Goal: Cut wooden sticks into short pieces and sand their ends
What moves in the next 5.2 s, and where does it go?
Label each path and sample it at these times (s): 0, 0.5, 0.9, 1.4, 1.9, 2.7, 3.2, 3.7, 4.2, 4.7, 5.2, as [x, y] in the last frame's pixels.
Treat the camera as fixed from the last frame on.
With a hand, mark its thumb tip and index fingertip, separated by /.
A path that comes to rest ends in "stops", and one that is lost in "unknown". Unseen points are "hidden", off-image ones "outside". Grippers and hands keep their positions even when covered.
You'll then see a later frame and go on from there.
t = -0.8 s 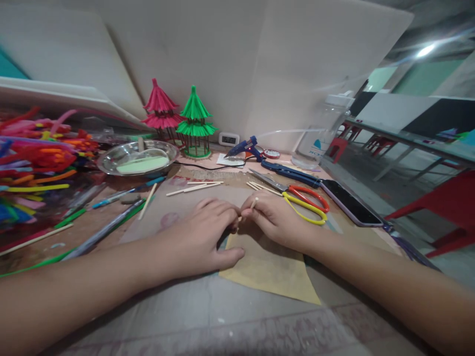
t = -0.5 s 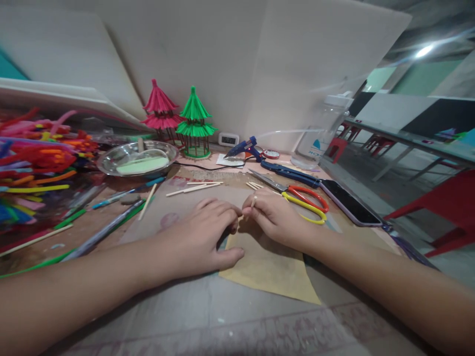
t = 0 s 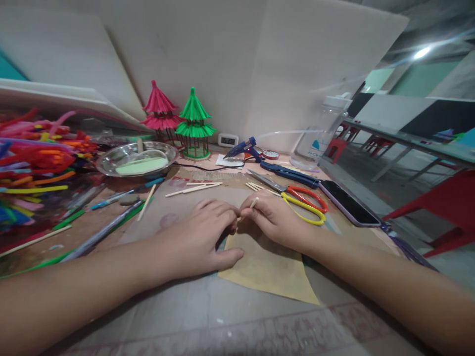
short wooden stick: [247, 212] [246, 214] [259, 201] [257, 208] [253, 212] [254, 208] [251, 211] [255, 206] [254, 207] [254, 207] [256, 203]
left hand: [240, 252]/[233, 237] [239, 252]/[234, 235] [242, 240]/[241, 234] [246, 233]/[247, 237] [244, 236]/[240, 242] [244, 232]/[245, 238] [247, 238]/[247, 241] [242, 226]/[246, 229] [239, 227]/[242, 231] [229, 225]/[231, 235] [243, 229]/[243, 235]
right hand: [240, 212]/[243, 225] [241, 213]/[242, 226] [257, 191]/[255, 207] [256, 197]/[253, 207] [243, 213]/[245, 222] [249, 198]/[251, 212] [246, 203]/[249, 215] [253, 195]/[256, 207] [249, 200]/[254, 207] [249, 202]/[252, 210] [253, 197]/[252, 206]

